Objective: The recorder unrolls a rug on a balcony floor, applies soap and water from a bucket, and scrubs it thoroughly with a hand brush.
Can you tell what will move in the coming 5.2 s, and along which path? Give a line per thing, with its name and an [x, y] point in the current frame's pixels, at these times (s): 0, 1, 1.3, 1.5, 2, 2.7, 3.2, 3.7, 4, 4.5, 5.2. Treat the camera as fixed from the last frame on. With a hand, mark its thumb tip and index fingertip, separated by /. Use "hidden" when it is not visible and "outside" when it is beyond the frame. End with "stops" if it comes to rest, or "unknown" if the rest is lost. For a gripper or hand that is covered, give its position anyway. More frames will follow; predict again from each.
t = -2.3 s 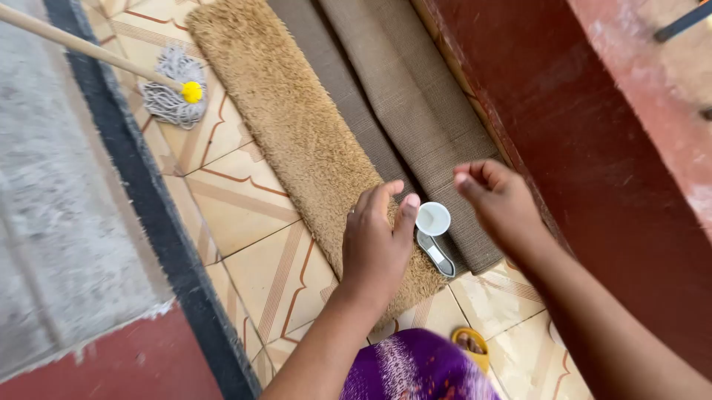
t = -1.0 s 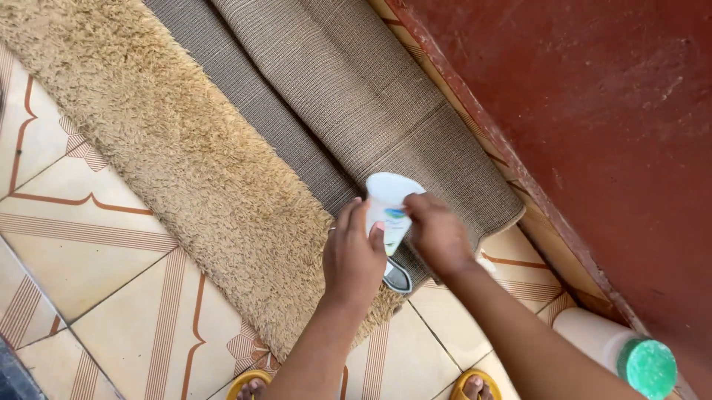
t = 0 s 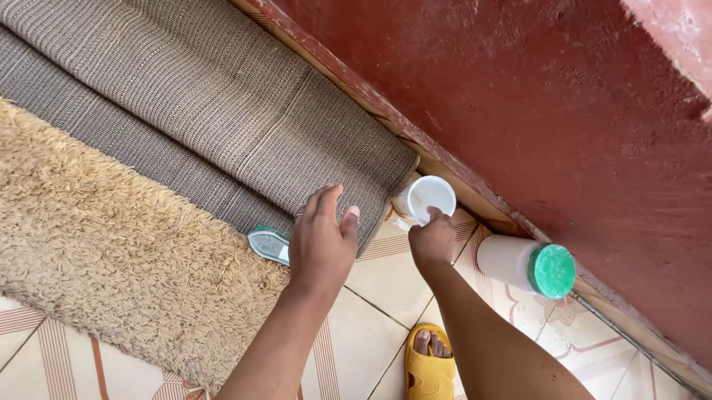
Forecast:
scrub brush with green bristles: [273, 247] [260, 249] [324, 186] [461, 195] [445, 245] [427, 235] stops
beige shaggy rug with grey backing: [178, 178] [178, 178] [178, 178] [178, 178] [178, 178] [178, 178] [228, 210] [220, 198] [217, 185] [193, 181] [176, 146]
left hand: [356, 213]/[337, 189] [261, 249]/[241, 233] [269, 227]/[253, 210] [294, 228]/[277, 210] [354, 232]/[337, 207] [355, 236]/[347, 226] [275, 241]/[265, 227] [175, 285]/[123, 232] [69, 300]/[30, 314] [48, 299]/[23, 312] [128, 113]/[120, 137]
right hand: [416, 223]/[429, 209] [283, 257]/[293, 233] [341, 198]/[362, 170] [470, 205]/[498, 191] [441, 232]/[472, 238] [407, 256]/[403, 258] [262, 266]/[272, 245] [221, 345]/[225, 335] outside outside/[169, 393] [345, 284]/[330, 233]

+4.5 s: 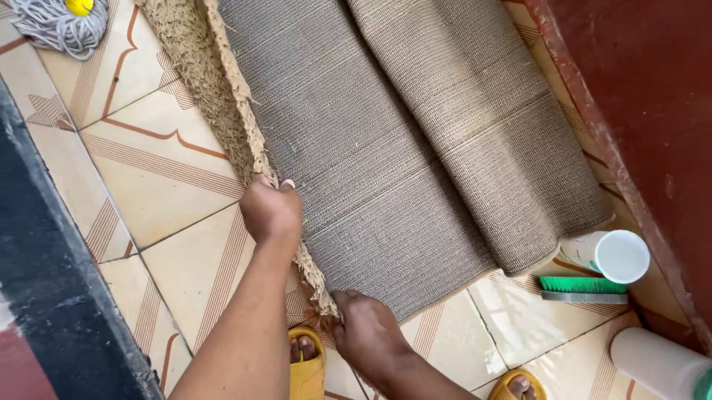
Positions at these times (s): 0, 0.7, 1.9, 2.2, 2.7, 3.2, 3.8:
beige shaggy rug with grey backing: [384, 144] [424, 99] [427, 131] [460, 117] [459, 122] [464, 154] [467, 167]
left hand: [288, 184]/[268, 185] [479, 76]/[457, 91] [476, 203]/[470, 213] [551, 132]/[547, 151] [519, 184]/[485, 159] [449, 222]/[438, 175] [436, 229]/[436, 177]
right hand: [342, 327]/[336, 300] [545, 293]/[544, 243] [505, 274]/[502, 255] [618, 259]/[576, 185] [587, 178]/[605, 138] [530, 239]/[545, 264] [526, 253]/[498, 261]

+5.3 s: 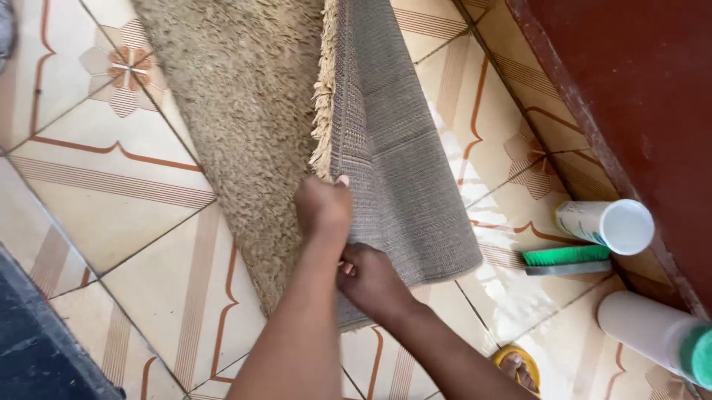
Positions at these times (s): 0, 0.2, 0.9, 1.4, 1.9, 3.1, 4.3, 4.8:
beige shaggy rug with grey backing: [311, 144] [311, 161] [315, 183] [305, 171] [315, 157] [272, 157] [245, 204] [288, 166]
left hand: [341, 184]/[337, 195] [293, 197]/[285, 218] [247, 252]/[245, 255] [248, 248]/[238, 270] [390, 225]/[383, 236] [368, 228]/[336, 224] [360, 233]/[302, 213] [426, 203]/[386, 176]
right hand: [341, 262]/[345, 259] [368, 222]/[371, 224] [332, 277]/[375, 218] [374, 254]/[373, 247] [443, 226]/[478, 195] [399, 276]/[405, 274] [367, 293]/[349, 312] [469, 269]/[459, 268]

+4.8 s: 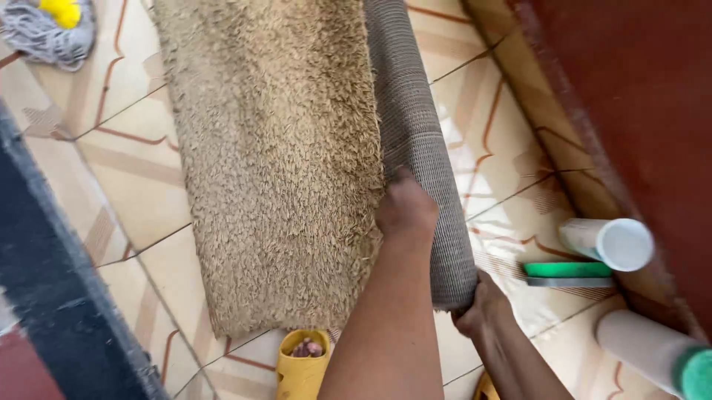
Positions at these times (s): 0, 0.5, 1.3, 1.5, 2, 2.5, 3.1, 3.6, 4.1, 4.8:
beige shaggy rug with grey backing: [311, 161] [327, 170] [332, 183] [330, 181] [327, 179] [263, 189] [276, 204] [292, 186] [371, 167] [358, 182]
left hand: [433, 200]/[398, 175] [487, 204]/[437, 194] [470, 200]/[434, 182] [468, 200]/[431, 179] [381, 224]/[364, 184] [246, 245]/[249, 232] [301, 222]/[244, 177] [316, 220]/[254, 179] [529, 226]/[488, 190] [365, 239]/[351, 220]
right hand: [472, 270]/[462, 268] [497, 255]/[491, 268] [453, 235]/[437, 248] [451, 236]/[432, 252] [416, 258]/[396, 272] [299, 291]/[317, 307] [332, 255]/[353, 257] [357, 250]/[369, 257] [563, 176]/[603, 177] [378, 247]/[388, 239]

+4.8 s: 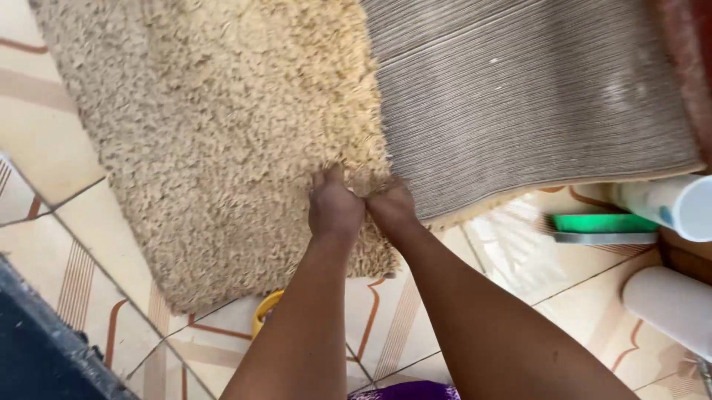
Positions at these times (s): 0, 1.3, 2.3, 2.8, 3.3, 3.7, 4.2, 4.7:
beige shaggy rug with grey backing: [345, 117] [377, 53] [415, 90] [399, 149] [398, 180] [395, 175] [368, 162] [371, 121]
left hand: [354, 190]/[336, 167] [514, 144]/[490, 104] [426, 172]/[409, 130] [419, 247]/[399, 219] [369, 230]/[379, 228] [247, 164]/[248, 174] [258, 174]/[234, 171] [243, 211]/[227, 206]
right hand: [371, 198]/[382, 189] outside outside unknown

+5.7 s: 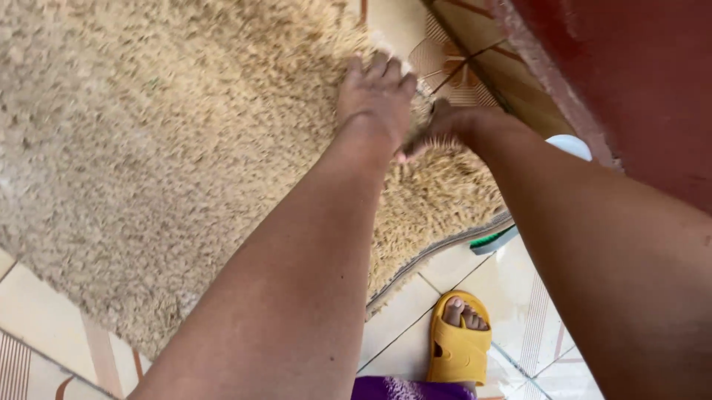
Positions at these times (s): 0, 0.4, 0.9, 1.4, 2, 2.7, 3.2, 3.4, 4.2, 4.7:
beige shaggy rug with grey backing: [217, 156] [273, 123] [232, 175] [203, 196] [194, 176] [169, 199] [147, 216] [141, 206] [149, 232] [150, 233]
left hand: [378, 131]/[422, 52] [404, 158]/[443, 88] [354, 181]/[374, 170] [289, 262]/[299, 252] [331, 163]/[355, 133] [253, 224]/[257, 222] [207, 255]/[217, 250] [205, 247]/[220, 246] [254, 264]/[238, 267] [264, 256]/[245, 257]
right hand: [399, 163]/[440, 92] [405, 158]/[430, 106] [381, 219]/[390, 201] [329, 216]/[377, 163] [335, 224]/[361, 195] [310, 231]/[322, 248] [267, 257]/[317, 267] [235, 290]/[310, 262] [320, 284]/[327, 305] [310, 280]/[330, 285]

